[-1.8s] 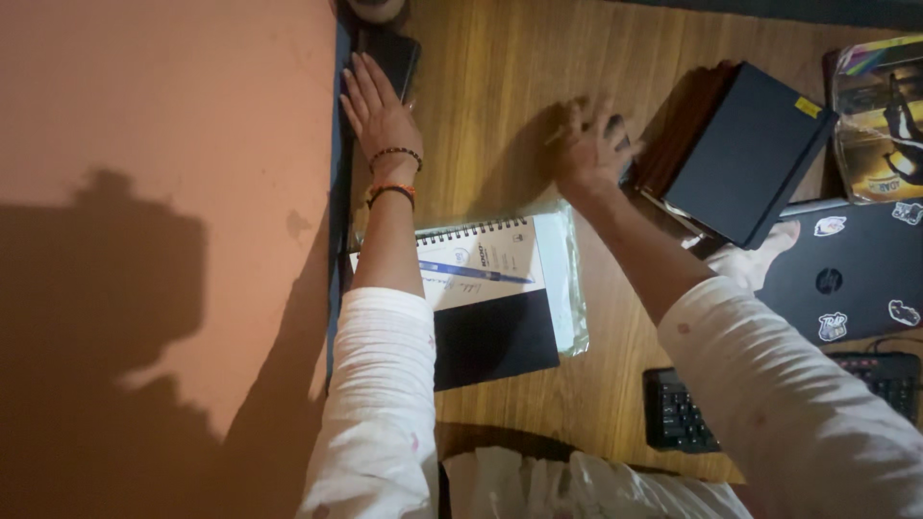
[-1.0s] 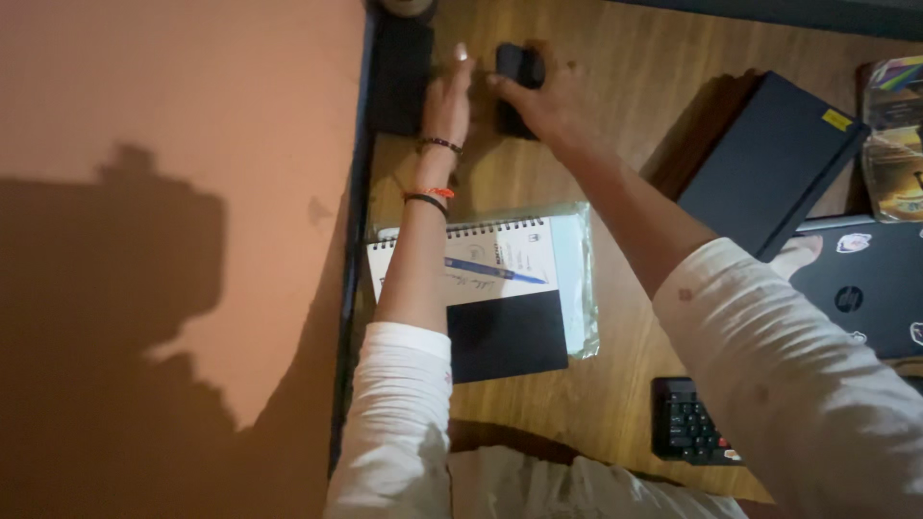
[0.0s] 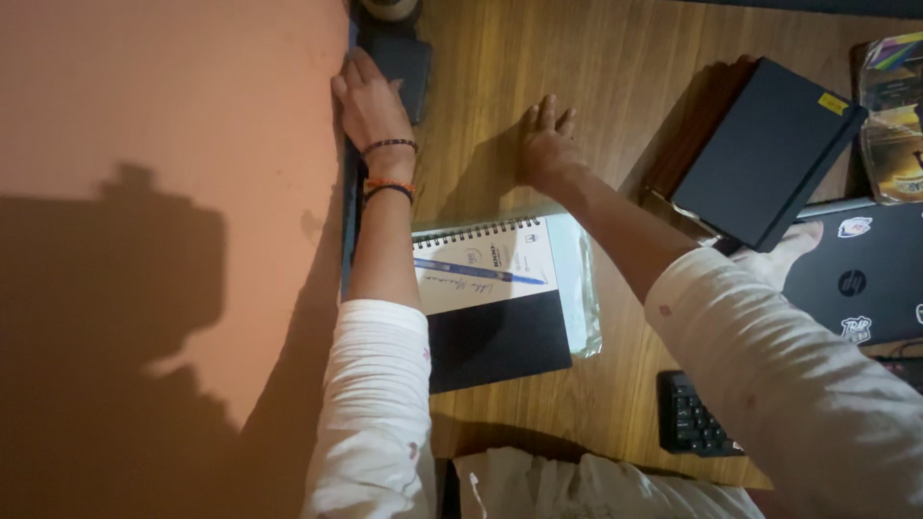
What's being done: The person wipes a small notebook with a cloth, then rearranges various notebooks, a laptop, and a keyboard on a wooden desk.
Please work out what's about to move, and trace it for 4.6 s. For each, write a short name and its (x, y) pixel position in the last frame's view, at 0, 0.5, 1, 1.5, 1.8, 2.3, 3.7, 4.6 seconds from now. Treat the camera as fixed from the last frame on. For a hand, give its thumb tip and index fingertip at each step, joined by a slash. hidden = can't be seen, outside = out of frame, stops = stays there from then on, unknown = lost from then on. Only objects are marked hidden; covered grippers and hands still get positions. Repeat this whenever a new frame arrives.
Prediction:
small black case: (402, 79) (392, 72) (384, 52) (381, 49) (378, 48) (383, 47) (376, 37) (376, 37)
black hardcover notebook with yellow sticker: (766, 153) (766, 153) (766, 153) (766, 153) (766, 153) (766, 153) (745, 149) (735, 142)
left hand: (394, 83)/(357, 45) (420, 88)/(365, 47) (411, 79)/(367, 32) (388, 79)/(365, 30) (383, 80)/(360, 32) (382, 80)/(358, 33) (656, 146)/(642, 104) (665, 148)/(644, 113)
right hand: (522, 163)/(525, 103) (514, 173)/(529, 103) (517, 166)/(537, 92) (519, 161)/(536, 93) (522, 157)/(533, 95) (535, 144)/(532, 90) (754, 131)/(845, 115) (784, 132)/(799, 131)

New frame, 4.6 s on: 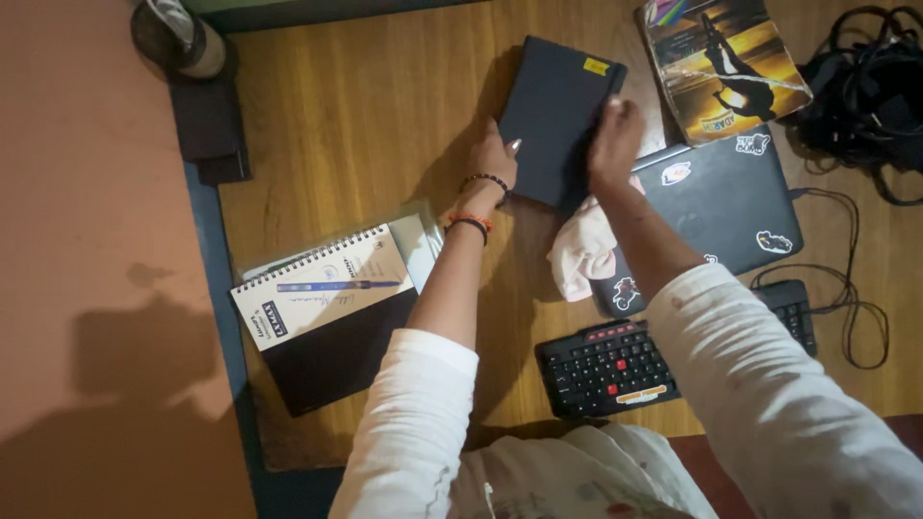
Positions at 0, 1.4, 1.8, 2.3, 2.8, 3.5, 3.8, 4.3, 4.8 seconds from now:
black hardcover notebook with yellow sticker: (560, 124) (527, 137) (448, 248) stops
worn yellow and black book: (724, 65) (619, 72) (535, 197) stops
black and white spiral notebook: (337, 317) (337, 317) (337, 317) (337, 317) (337, 317) (337, 317) (337, 317) (345, 344) (350, 348)
left hand: (515, 143)/(488, 115) (494, 146)/(480, 123) (450, 172)/(437, 141) (369, 216)/(359, 184) (369, 241)/(359, 206) (389, 264)/(371, 214) (386, 287)/(367, 229) (393, 301)/(372, 243) (394, 309)/(371, 251)
right hand: (610, 100)/(624, 96) (642, 90)/(632, 38) (554, 128)/(551, 82) (409, 215)/(392, 189) (421, 234)/(409, 198) (432, 229)/(423, 185) (428, 240)/(416, 197) (434, 254)/(415, 221) (438, 268)/(421, 230)

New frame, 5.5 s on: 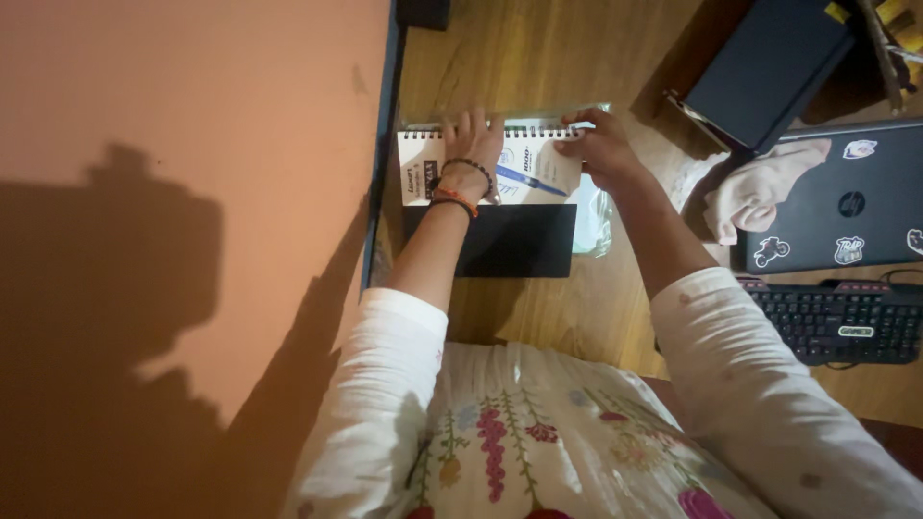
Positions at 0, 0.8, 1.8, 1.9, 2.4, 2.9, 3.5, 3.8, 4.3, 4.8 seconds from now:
black and white spiral notebook: (490, 202) (596, 217) (617, 204) stops
clear plastic folder of papers with green stencil: (593, 205) (502, 160) (539, 60) (555, 43) (575, 98) (553, 61) outside outside outside outside
left hand: (493, 185)/(495, 117) (480, 117)/(487, 93) (525, 45)/outside (530, 16)/outside (514, 78)/(504, 83) (481, 65)/(470, 65) (461, 87)/(423, 60) (462, 65)/(445, 37) (487, 97)/(485, 16) (467, 74)/(483, 16)
right hand: (561, 144)/(567, 123) (595, 126)/(593, 116) (647, 60)/(647, 56) (663, 47)/(643, 49) (618, 67)/(614, 60) (609, 50)/(606, 42) (590, 43)/(594, 22) (596, 28)/outside (570, 54)/outside (569, 60)/outside

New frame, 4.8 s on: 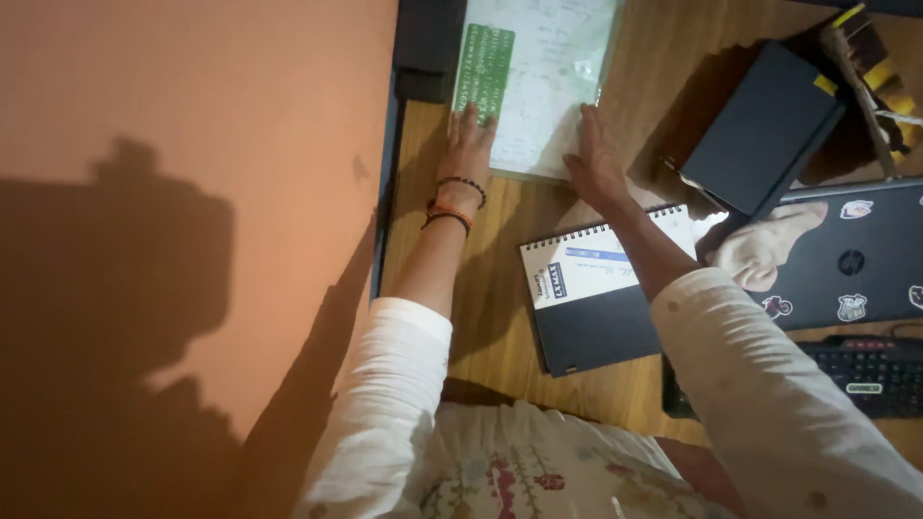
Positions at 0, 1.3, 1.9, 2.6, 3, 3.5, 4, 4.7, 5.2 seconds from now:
black and white spiral notebook: (614, 288) (614, 288) (592, 289) (595, 297) (583, 283) (575, 191) (592, 146) (568, 156) (562, 177)
clear plastic folder of papers with green stencil: (535, 79) (528, 175) stops
left hand: (475, 163)/(492, 117) (516, 208)/(542, 184) (516, 212)/(542, 188) (528, 245)/(544, 224) (553, 251)/(544, 221) (545, 170)/(537, 135) (530, 142)/(520, 118) (500, 143)/(486, 114) (513, 135)/(487, 101)
right hand: (567, 157)/(586, 103) (576, 246)/(570, 200) (572, 251)/(560, 205) (570, 257)/(567, 208) (555, 255)/(551, 218) (568, 165)/(614, 95) (626, 127)/(718, 107) (596, 149)/(608, 116) (589, 177)/(598, 145)

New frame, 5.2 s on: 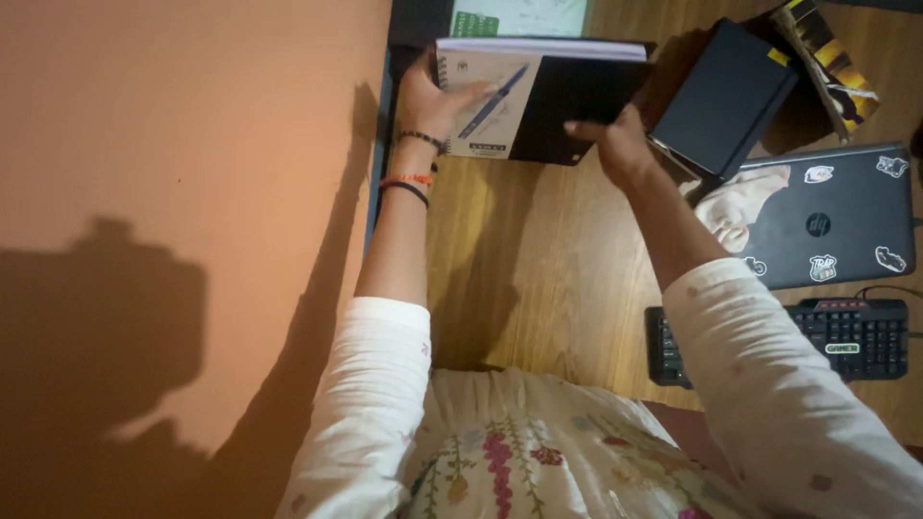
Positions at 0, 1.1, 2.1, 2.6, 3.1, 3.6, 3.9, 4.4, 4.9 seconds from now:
black and white spiral notebook: (537, 104) (510, 70) (492, 17) (482, 7) (486, 3) (496, 9) (494, 10) (517, 128) (536, 196)
left hand: (489, 85)/(460, 52) (450, 80)/(411, 27) (413, 111)/(434, 66) (412, 85)/(425, 52) (418, 102)/(429, 48) (449, 114)/(444, 59) (428, 111)/(432, 64) (444, 156)/(418, 131) (453, 177)/(442, 173)
right hand: (569, 125)/(575, 92) (550, 96)/(557, 76) (551, 78)/(560, 62) (545, 76)/(565, 58) (550, 74)/(567, 49) (551, 83)/(575, 50) (553, 86)/(577, 57) (575, 159)/(572, 151) (581, 213)/(574, 217)

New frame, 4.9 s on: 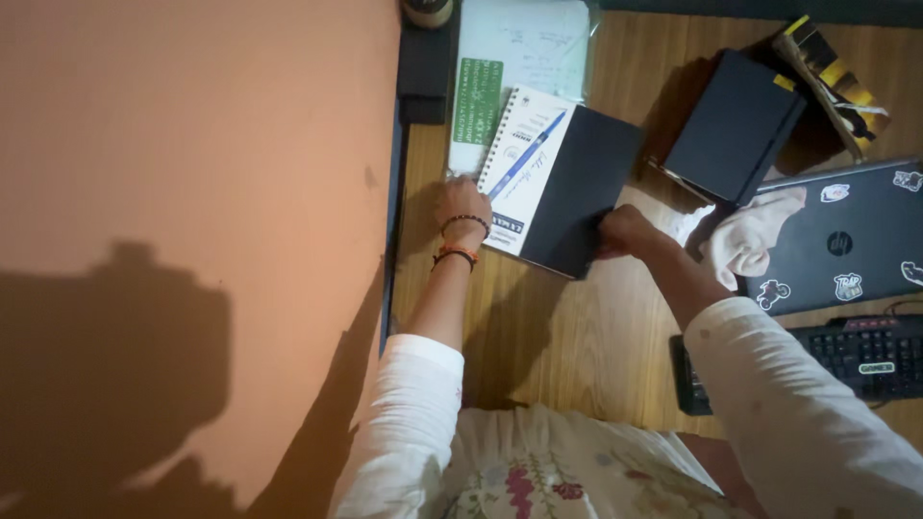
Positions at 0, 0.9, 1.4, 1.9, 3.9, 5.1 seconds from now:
black and white spiral notebook: (555, 182) (574, 261) stops
clear plastic folder of papers with green stencil: (519, 75) (516, 64) (519, 53) (516, 64) (502, 80) (549, 123)
left hand: (480, 192)/(470, 190) (465, 148)/(447, 142) (457, 147)/(449, 154) (459, 139)/(446, 140) (508, 124)/(500, 121) (538, 188)/(549, 167)
right hand: (601, 225)/(595, 230) (583, 143)/(601, 143) (572, 120)/(576, 123) (584, 117)/(604, 100) (621, 6)/outside (602, 170)/(575, 134)

